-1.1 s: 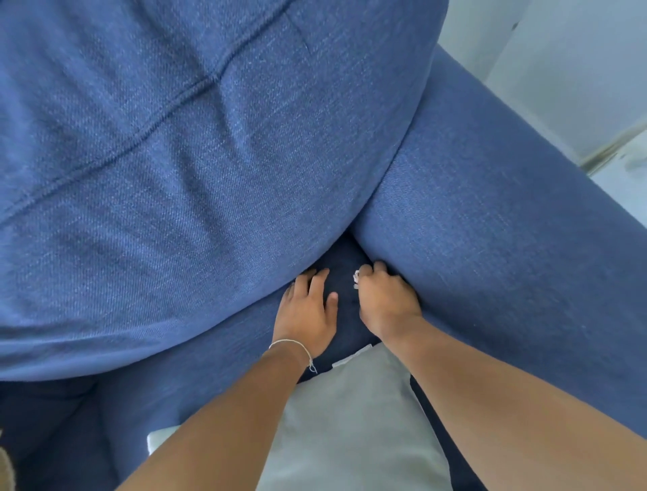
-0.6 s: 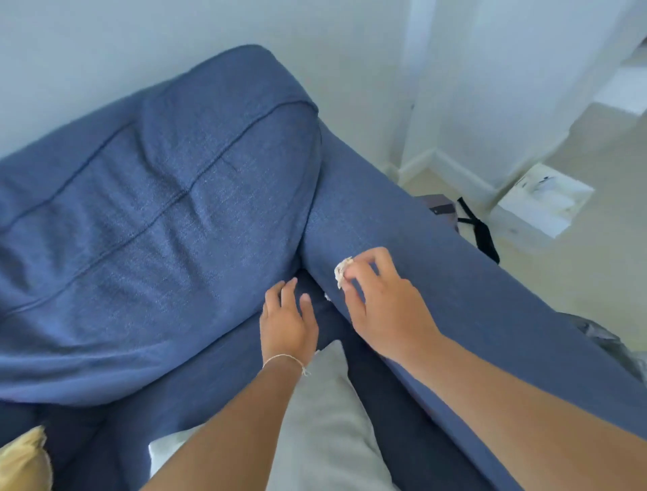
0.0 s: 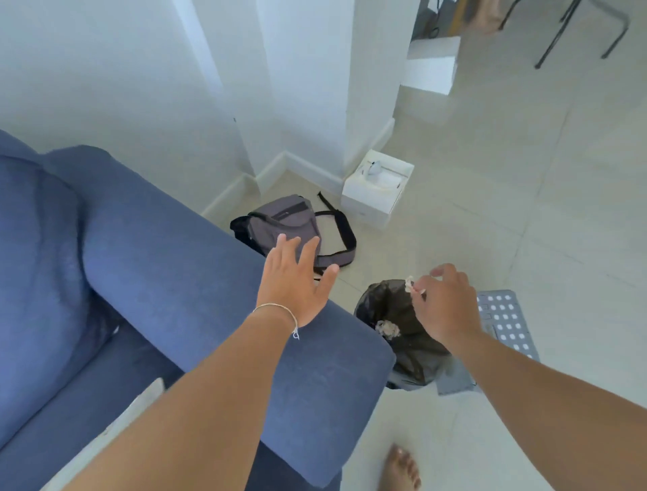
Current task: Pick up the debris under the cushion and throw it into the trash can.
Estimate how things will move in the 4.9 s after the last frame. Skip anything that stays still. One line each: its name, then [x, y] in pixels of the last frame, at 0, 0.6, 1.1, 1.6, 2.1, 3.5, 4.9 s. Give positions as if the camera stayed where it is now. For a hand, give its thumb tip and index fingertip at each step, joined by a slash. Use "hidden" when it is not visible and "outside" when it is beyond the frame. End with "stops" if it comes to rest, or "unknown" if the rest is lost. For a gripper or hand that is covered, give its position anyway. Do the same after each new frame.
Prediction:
small white paper scrap: [116, 330] [116, 330] [116, 330] [116, 330] hidden [109, 365] [422, 282]
left hand: [332, 267]/[312, 239] [336, 267]/[321, 250] [157, 308]/[157, 293] [132, 373]/[107, 353] [135, 375]/[113, 356] [136, 374]/[111, 355] [332, 263]/[321, 250]
right hand: [418, 291]/[420, 291] [396, 281]/[403, 262] [215, 260]/[212, 241] [158, 364]/[161, 342] [154, 328]/[159, 325] [125, 357]/[134, 357] [419, 284]/[424, 279]

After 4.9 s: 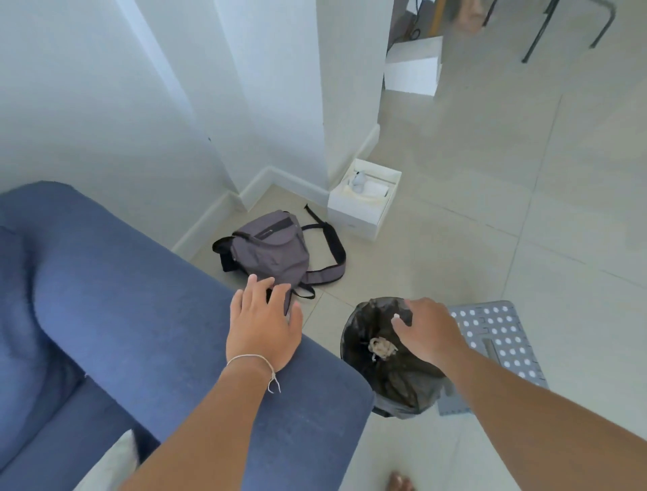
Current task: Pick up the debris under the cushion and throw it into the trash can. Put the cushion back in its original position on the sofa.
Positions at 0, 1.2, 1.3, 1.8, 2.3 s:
left hand: [294, 303]/[284, 287] outside outside outside outside
right hand: [396, 317]/[403, 308] outside/[89, 464] outside/[108, 468] outside outside

